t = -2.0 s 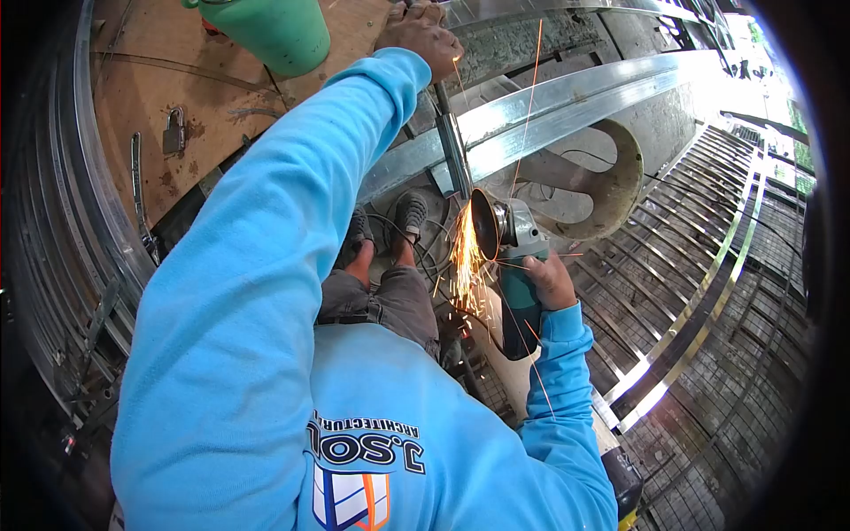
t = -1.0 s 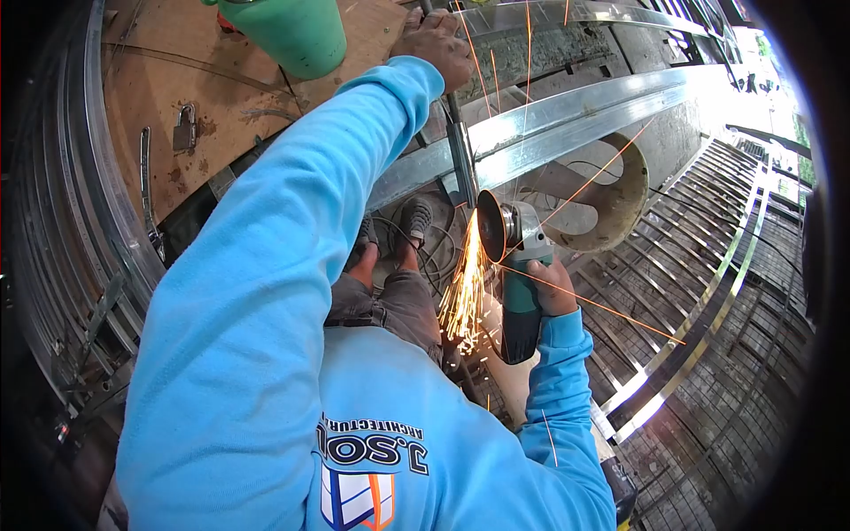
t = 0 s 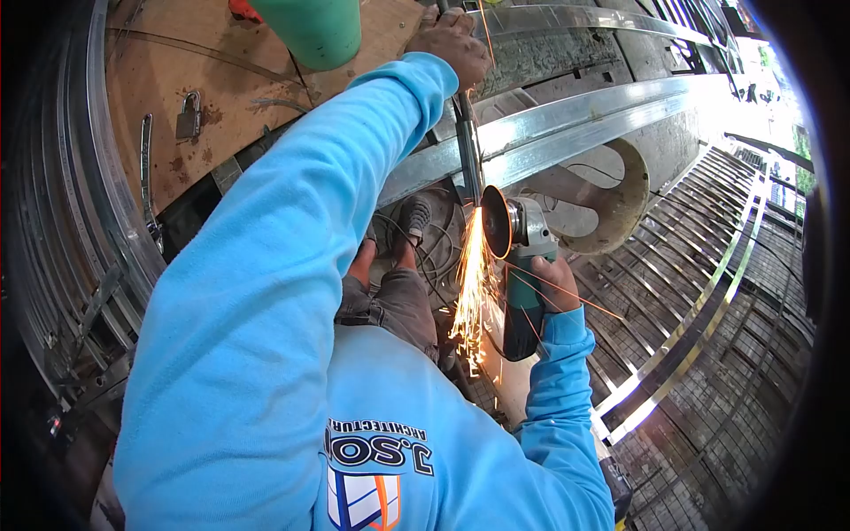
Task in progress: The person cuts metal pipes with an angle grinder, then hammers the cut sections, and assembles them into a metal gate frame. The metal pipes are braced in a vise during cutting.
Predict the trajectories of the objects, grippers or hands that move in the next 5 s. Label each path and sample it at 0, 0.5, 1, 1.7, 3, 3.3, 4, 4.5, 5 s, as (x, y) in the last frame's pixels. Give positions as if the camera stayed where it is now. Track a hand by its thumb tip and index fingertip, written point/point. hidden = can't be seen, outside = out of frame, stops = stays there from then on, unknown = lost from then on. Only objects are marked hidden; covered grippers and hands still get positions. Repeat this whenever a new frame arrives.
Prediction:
teal angle grinder: (526, 264) (525, 260) (522, 258) (520, 253) (520, 241) (520, 240) (564, 324) (617, 235) (342, 345)
short metal pipe: (465, 119) (464, 119) (464, 119) (465, 117) (463, 110) (464, 110) (461, 113) (446, 135) (446, 135)
left hand: (477, 59)/(475, 53) (482, 55)/(475, 47) (482, 55)/(475, 46) (477, 59)/(475, 52) (481, 57)/(471, 49) (481, 57)/(474, 49) (488, 75)/(477, 52) (537, 382)/(521, 259) (139, 430)/(137, 426)
right hand: (537, 258)/(518, 241) (535, 257)/(517, 236) (532, 252)/(517, 233) (535, 245)/(518, 224) (535, 231)/(515, 216) (538, 230)/(514, 221) (601, 320)/(564, 284) (688, 245)/(617, 175) (431, 336)/(299, 251)

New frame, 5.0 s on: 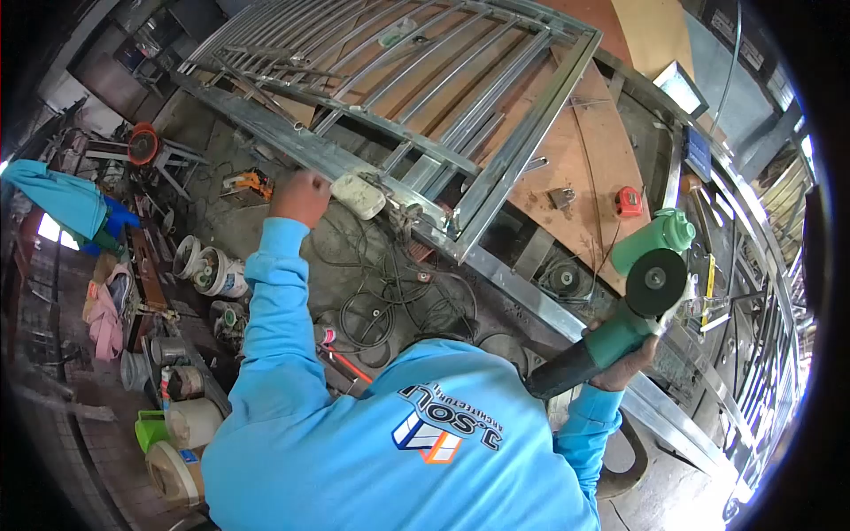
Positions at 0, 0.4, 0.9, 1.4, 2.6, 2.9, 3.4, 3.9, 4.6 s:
teal angle grinder: (616, 335) (605, 323) (611, 311) (578, 286) (574, 205) stops
short metal pipe: (658, 326) (658, 326) (658, 326) (658, 326) (658, 326) (658, 326) (649, 332) (632, 334) (627, 519)
white extension socket: (357, 195) (349, 183) (415, 66) (401, 101) (420, 112) (420, 112) (420, 112) (420, 112) hidden
left hand: (325, 184)/(316, 179) (357, 191)/(346, 186) (415, 83)/(393, 79) (435, 127)/(420, 105) (502, 328)/(513, 312) (510, 329)/(517, 315) (504, 323)/(505, 313) (512, 344)/(511, 337) (567, 471)/(571, 464)
right hand: (658, 341)/(627, 305) (649, 320)/(609, 294) (649, 313)/(613, 290) (603, 275)/(576, 270) (550, 211)/(558, 222) (552, 226)/(560, 237) (649, 331)/(645, 313) (627, 371)/(632, 372) (577, 513)/(580, 508)

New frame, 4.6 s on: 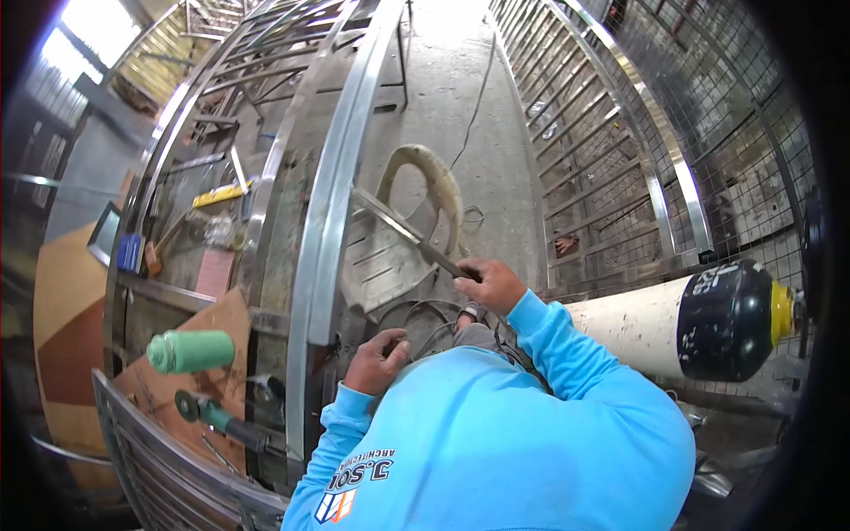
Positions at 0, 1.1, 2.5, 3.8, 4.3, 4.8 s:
short metal pipe: (414, 238) (564, 83) outside outside outside outside
left hand: (406, 344)/(402, 332) (554, 45)/(547, 50) outside outside outside outside
right hand: (456, 278)/(452, 268) (576, 123)/(579, 123) outside outside outside outside

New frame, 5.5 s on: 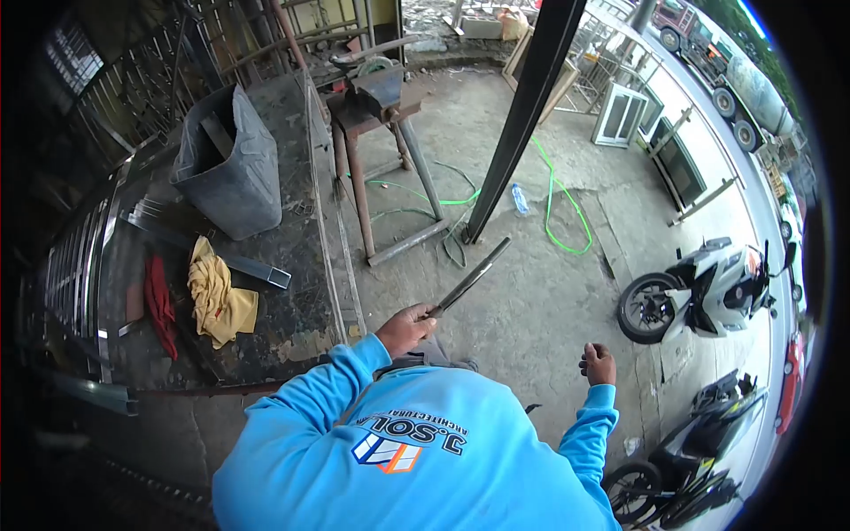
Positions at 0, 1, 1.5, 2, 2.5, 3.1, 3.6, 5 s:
short metal pipe: (467, 280) (322, 66) (342, 54) stops
claw hammer: (372, 52) (352, 36) (375, 10) outside outside outside outside outside
left hand: (435, 320)/(440, 318) (311, 85)/(310, 93) (330, 69)/(329, 78) (335, 75)/(332, 83) stops
right hand: (588, 344)/(587, 347) (384, 55)/(376, 50) (410, 46)/(422, 53) (392, 31)/(401, 40) (369, 15)/(382, 26) (361, 25)/(375, 33) (373, 26)/(389, 36) (373, 19)/(390, 30)

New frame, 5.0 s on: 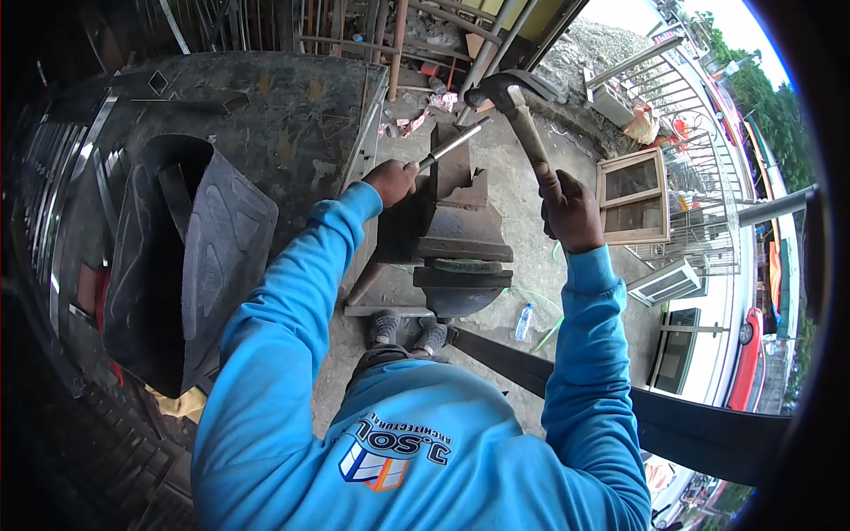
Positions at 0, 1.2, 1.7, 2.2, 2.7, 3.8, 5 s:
short metal pipe: (446, 147) (447, 152) (442, 153) (436, 162) (433, 158) (434, 162) (442, 167)
claw hammer: (529, 139) (510, 149) (550, 144) (506, 157) (552, 140) (525, 130) (547, 130)
left hand: (419, 163)/(407, 191) (424, 166)/(414, 196) (404, 168)/(394, 198) (408, 173)/(397, 202) (390, 176)/(375, 194) (397, 180)/(379, 211) (406, 192)/(387, 198)
right hand: (542, 165)/(548, 202) (511, 177)/(523, 193) (560, 171)/(557, 208) (513, 179)/(524, 203) (564, 166)/(559, 200) (530, 153)/(536, 190) (551, 158)/(553, 191)

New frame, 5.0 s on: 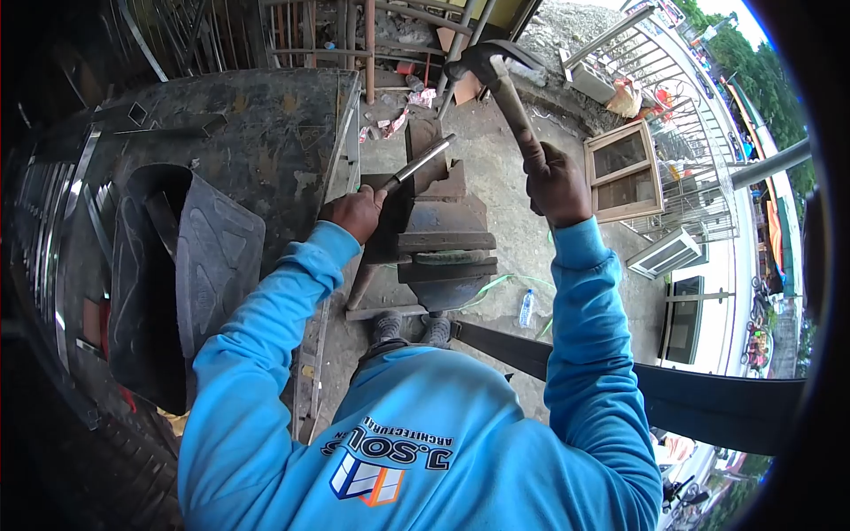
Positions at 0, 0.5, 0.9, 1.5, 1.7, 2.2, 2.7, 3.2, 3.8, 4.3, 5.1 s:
short metal pipe: (417, 163) (416, 170) (419, 164) (413, 170) (418, 165) (399, 167) (375, 270) (394, 167) (409, 163) (408, 161) (404, 155)
claw hammer: (514, 113) (479, 152) (496, 137) (472, 167) (496, 150) (519, 189) (483, 206) (503, 188) (488, 135) (492, 141) (482, 124)
left hand: (384, 193)/(367, 201) (385, 198)/(368, 203) (385, 188)/(369, 204) (384, 190)/(370, 207) (383, 187)/(372, 201) (379, 206)/(377, 195) (346, 300)/(340, 264) (371, 201)/(365, 187) (382, 188)/(378, 176) (384, 182)/(377, 168) (380, 175)/(372, 169)
right hand: (520, 140)/(528, 174) (490, 169)/(512, 193) (508, 158)/(519, 195) (480, 187)/(498, 202) (509, 172)/(522, 204) (528, 212)/(539, 239) (493, 226)/(522, 230) (512, 207)/(516, 234) (494, 174)/(501, 189) (501, 164)/(509, 191) (489, 148)/(502, 176)

